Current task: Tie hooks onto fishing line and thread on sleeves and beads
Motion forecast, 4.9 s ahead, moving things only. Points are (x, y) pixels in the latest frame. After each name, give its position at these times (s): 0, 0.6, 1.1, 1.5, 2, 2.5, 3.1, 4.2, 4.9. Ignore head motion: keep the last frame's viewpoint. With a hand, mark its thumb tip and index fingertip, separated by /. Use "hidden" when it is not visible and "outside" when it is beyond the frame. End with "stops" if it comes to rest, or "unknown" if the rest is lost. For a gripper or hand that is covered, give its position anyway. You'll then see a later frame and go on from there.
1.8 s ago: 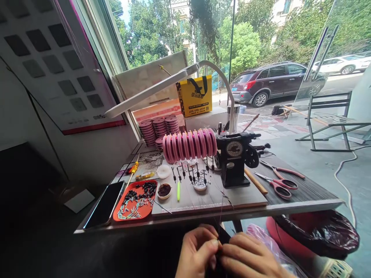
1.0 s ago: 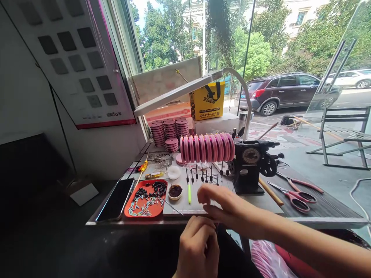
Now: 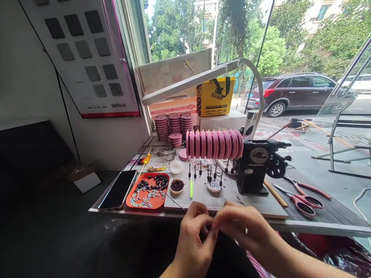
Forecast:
thin fishing line: (226, 228) (225, 227) (215, 217) (224, 227) (211, 220) (223, 231) (212, 222) hidden (236, 238)
left hand: (217, 227)/(222, 233) (219, 232)/(219, 232) (209, 226)/(219, 222) (218, 234)/(217, 234) (205, 226)/(214, 222) (217, 238)/(218, 238) (205, 230)/(216, 229) (215, 232)/(221, 240) (234, 252)/(230, 246)
right hand: (216, 224)/(219, 235) (227, 245)/(221, 250) (206, 202)/(210, 211) (226, 247)/(220, 252) (202, 206)/(207, 214) (227, 252)/(220, 256) (205, 211)/(210, 218) (211, 224)/(214, 235) (252, 269)/(236, 263)

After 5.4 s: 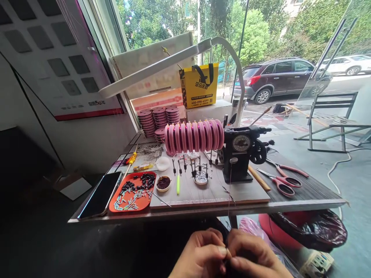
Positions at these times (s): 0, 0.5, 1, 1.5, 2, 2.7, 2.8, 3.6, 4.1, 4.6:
thin fishing line: (228, 232) (228, 233) (226, 230) (226, 223) (225, 229) (222, 241) (221, 241) (222, 237) (221, 228) (222, 230)
left hand: (228, 254)/(223, 256) (228, 257)/(232, 258) (228, 251)/(230, 255) (228, 251)/(228, 255) (228, 252)/(229, 254) (217, 259)/(223, 254) (216, 260)/(224, 255) (224, 250)/(224, 255) (222, 248)/(219, 247) (226, 250)/(222, 247)
right hand: (235, 261)/(231, 268) (242, 255)/(235, 259) (227, 237)/(243, 258) (226, 238)/(234, 255) (241, 241)/(240, 249) (222, 236)/(226, 245) (223, 236)/(226, 247) (220, 241)/(224, 250) (220, 257)/(219, 266) (235, 208)/(234, 224)

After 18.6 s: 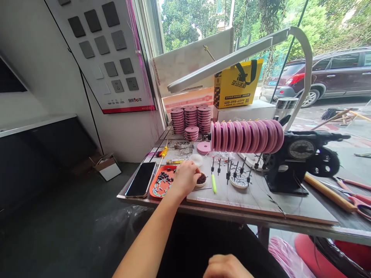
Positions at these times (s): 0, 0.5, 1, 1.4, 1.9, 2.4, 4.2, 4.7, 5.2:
green-handled needle tool: (214, 182) (214, 182) (214, 182) (214, 182) (214, 182) (214, 182) (241, 219) (242, 238) hidden
tiny dark red bead: hidden hidden (195, 240) (202, 266) (208, 271) (208, 271) hidden (206, 266) (209, 266)
left hand: (201, 173)/(199, 176) (200, 170)/(202, 167) (197, 239)/(196, 238) (204, 265)/(203, 270) (208, 271)/(209, 272) (207, 270)/(210, 276) unknown

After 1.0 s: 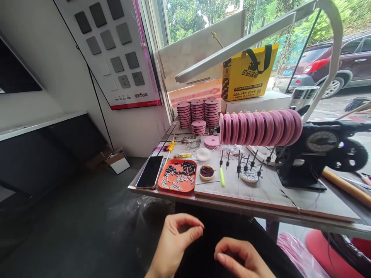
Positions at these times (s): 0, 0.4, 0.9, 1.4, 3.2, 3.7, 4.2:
green-handled needle tool: (222, 175) (222, 175) (222, 175) (222, 175) (251, 209) (252, 227) hidden
tiny dark red bead: (203, 229) (210, 252) (216, 257) (216, 257) hidden (214, 252) (217, 253)
left hand: (205, 227)/(204, 227) (212, 251)/(211, 255) (217, 256)/(217, 258) (215, 256)/(218, 261) unknown
right hand: (215, 252)/(218, 267) (213, 254)/(214, 266) (220, 253)/(219, 261) (221, 256)/(221, 263) (253, 209)/(247, 209) (259, 218)/(254, 226) unknown

